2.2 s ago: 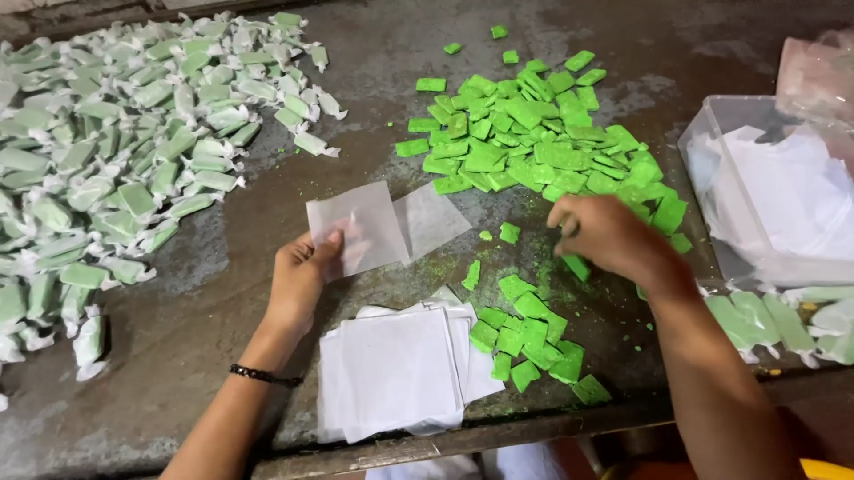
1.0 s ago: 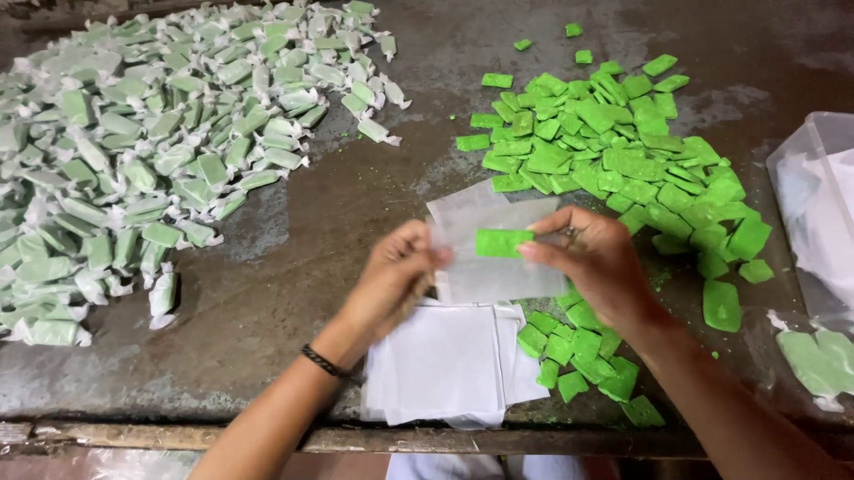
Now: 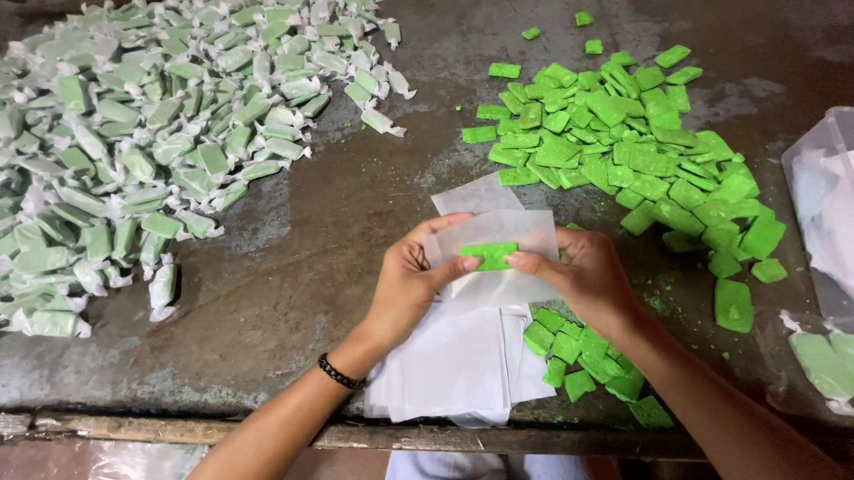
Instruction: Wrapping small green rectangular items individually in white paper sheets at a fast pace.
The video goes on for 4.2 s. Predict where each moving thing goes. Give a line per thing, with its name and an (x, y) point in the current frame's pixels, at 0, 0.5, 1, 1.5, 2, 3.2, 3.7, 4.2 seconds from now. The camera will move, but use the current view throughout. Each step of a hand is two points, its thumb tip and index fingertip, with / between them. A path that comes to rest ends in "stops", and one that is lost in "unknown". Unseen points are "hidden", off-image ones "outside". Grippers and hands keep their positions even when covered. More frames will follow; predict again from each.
translucent white wrapper sheet: (491, 259) (491, 262) (514, 244) (498, 260) (502, 270) (502, 262) hidden hidden
green rectangular candy: (488, 255) (488, 258) (510, 243) (496, 272) (495, 271) (502, 262) hidden hidden
translucent white wrapper sheet: (475, 196) (475, 196) (475, 196) (475, 196) (475, 196) (475, 196) (503, 215) (485, 237)
green rectangular candy: (733, 304) (733, 304) (733, 304) (733, 304) (733, 304) (733, 304) (735, 318) (555, 244)
left hand: (477, 262)/(463, 211) (476, 267)/(459, 211) (465, 268)/(431, 174) (493, 267)/(469, 237) (492, 279)/(498, 263) (471, 300)/(483, 275) (455, 222)/(414, 208) (468, 257)/(466, 229)
right hand: (512, 260)/(518, 256) (511, 266)/(514, 266) (529, 245)/(536, 244) (510, 275)/(529, 197) (521, 269)/(519, 260) (532, 248)/(539, 244) (703, 301)/(711, 230) (565, 251)/(549, 204)

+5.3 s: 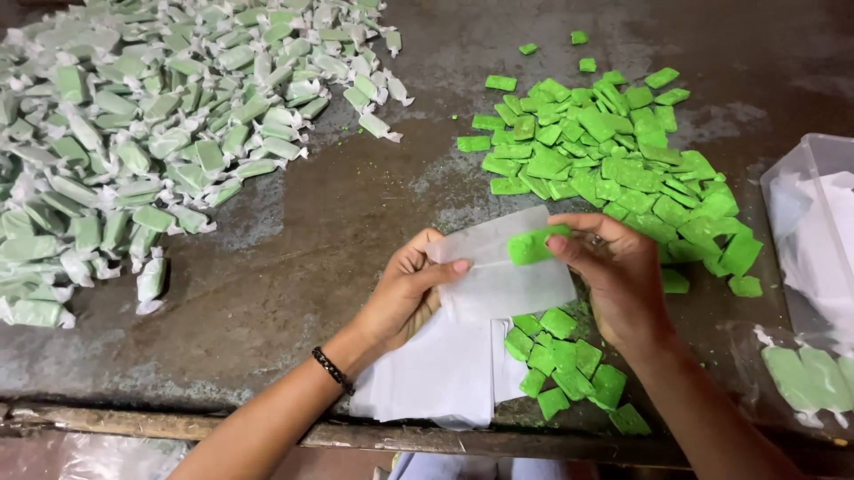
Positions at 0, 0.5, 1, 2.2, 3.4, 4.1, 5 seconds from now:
translucent white wrapper sheet: (502, 267) (509, 261) (530, 248) (485, 255) (510, 252) (493, 285) (495, 263)
green rectangular candy: (536, 244) (540, 241) (568, 228) (505, 259) (505, 254) (497, 290) (501, 264)
left hand: (463, 264)/(454, 258) (461, 260)/(456, 251) (442, 239)/(447, 246) (479, 254)/(491, 265) (471, 290)/(457, 214) (489, 284)/(488, 272) (473, 263)/(473, 289)
right hand: (547, 238)/(551, 217) (553, 237)/(557, 218) (591, 226)/(597, 208) (519, 249)/(520, 244) (523, 257)/(518, 263) (503, 278)/(496, 269) (530, 252)/(536, 253)

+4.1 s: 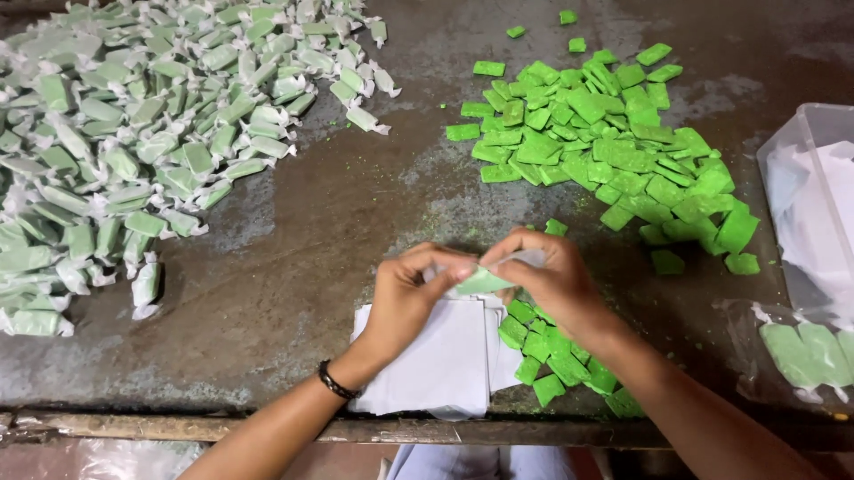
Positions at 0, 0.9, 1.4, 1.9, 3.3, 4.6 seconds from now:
translucent white wrapper sheet: (483, 275) (484, 253) (260, 101) hidden hidden hidden
green rectangular candy: (482, 280) (484, 253) (260, 101) hidden hidden hidden
translucent white wrapper sheet: (430, 357) (430, 357) (430, 357) (429, 303) (485, 238) (454, 241)
green rectangular candy: hidden hidden hidden (582, 220) (489, 239) (454, 253)
left hand: (477, 274)/(475, 262) (460, 254)/(462, 280) (382, 210)/(352, 151) (407, 268)/(415, 273) (440, 247)/(430, 209) (453, 247)/(438, 248)
right hand: (493, 267)/(486, 258) (519, 240)/(526, 240) (548, 207)/(547, 206) (583, 237)/(591, 229) (508, 243)/(509, 239) (498, 259)/(488, 228)

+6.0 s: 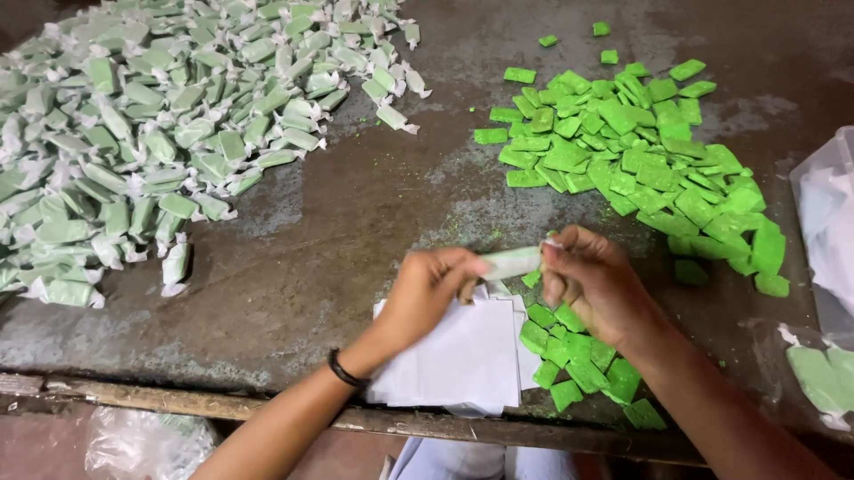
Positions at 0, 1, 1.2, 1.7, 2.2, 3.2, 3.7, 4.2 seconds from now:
translucent white wrapper sheet: (454, 352) (448, 338) (443, 341) (449, 303) (464, 302) (503, 260) (497, 258) (516, 272)
green rectangular candy: hidden hidden hidden (605, 280) (481, 287) (503, 263) (498, 269) (512, 272)
left hand: (484, 265)/(486, 282) (455, 300)/(453, 291) (447, 302)/(440, 297) (441, 252)/(444, 256) (465, 250)/(472, 221) (448, 236)/(451, 205) (494, 266)/(477, 262) (496, 276)/(502, 264)
right hand: (548, 251)/(551, 256) (683, 246)/(668, 249) (662, 282)/(665, 244) (602, 320)/(581, 260) (505, 272)/(501, 270) (519, 271)/(521, 265) (503, 294)/(524, 211) (522, 282)/(524, 274)

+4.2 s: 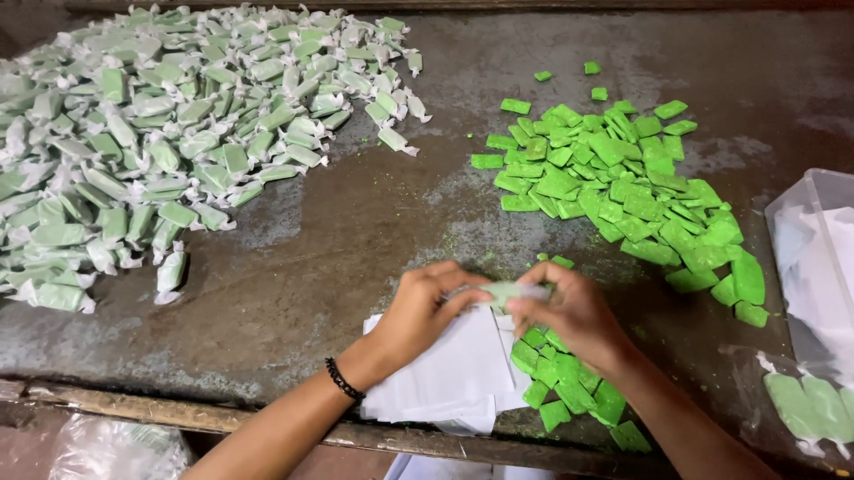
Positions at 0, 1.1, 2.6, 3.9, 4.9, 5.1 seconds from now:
translucent white wrapper sheet: (507, 292) (300, 17) hidden hidden hidden hidden
green rectangular candy: (503, 292) (300, 17) hidden hidden hidden hidden
translucent white wrapper sheet: (438, 367) (438, 367) (484, 298) (490, 298) (490, 283) (484, 288)
green rectangular candy: hidden (647, 249) (493, 300) (496, 294) (486, 295) (498, 299)
left hand: (488, 295)/(494, 284) (429, 262)/(421, 232) (485, 307)/(477, 257) (478, 307)/(481, 257) (484, 289)/(470, 284) (492, 297)/(470, 232)
right hand: (512, 302)/(514, 295) (656, 263)/(681, 260) (501, 313)/(527, 235) (508, 307)/(512, 298) (495, 324)/(523, 236) (506, 307)/(499, 294)

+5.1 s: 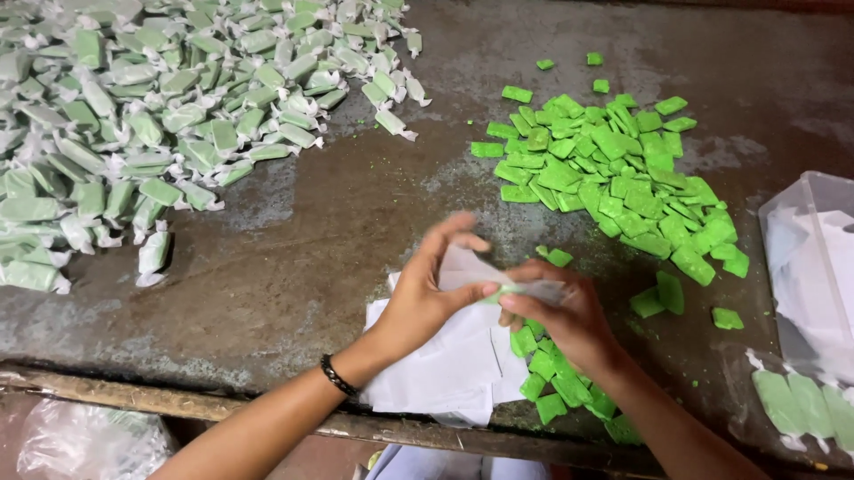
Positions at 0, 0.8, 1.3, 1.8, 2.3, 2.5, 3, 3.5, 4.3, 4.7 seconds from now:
translucent white wrapper sheet: (491, 280) (520, 278) (531, 303) hidden hidden hidden hidden hidden hidden hidden
green rectangular candy: (502, 291) (517, 279) (528, 302) hidden hidden hidden hidden hidden hidden hidden
translucent white wrapper sheet: hidden (444, 291) (444, 291) (452, 299) (454, 298) (450, 313) (453, 307) (499, 225) (500, 249) (473, 241)
green rectangular candy: (670, 291) (670, 291) (670, 291) (654, 281) (552, 262) (530, 273) (521, 279) (495, 221) (495, 249) (480, 249)
left hand: (497, 289)/(477, 222) (496, 297)/(495, 285) (515, 324)/(507, 319) (436, 273)/(422, 268) (434, 254)/(443, 267) (434, 249)/(439, 256) (442, 253)/(437, 262) (474, 234)/(466, 197) (487, 272)/(492, 230) (475, 246)/(447, 254)
right hand: (509, 300)/(501, 285) (544, 269)/(542, 271) (535, 276)/(547, 267) (648, 289)/(669, 269) (563, 271)/(553, 257) (546, 279)/(534, 265) (534, 293)/(535, 276) (507, 232)/(513, 221) (513, 256)/(509, 237) (491, 284)/(505, 263)

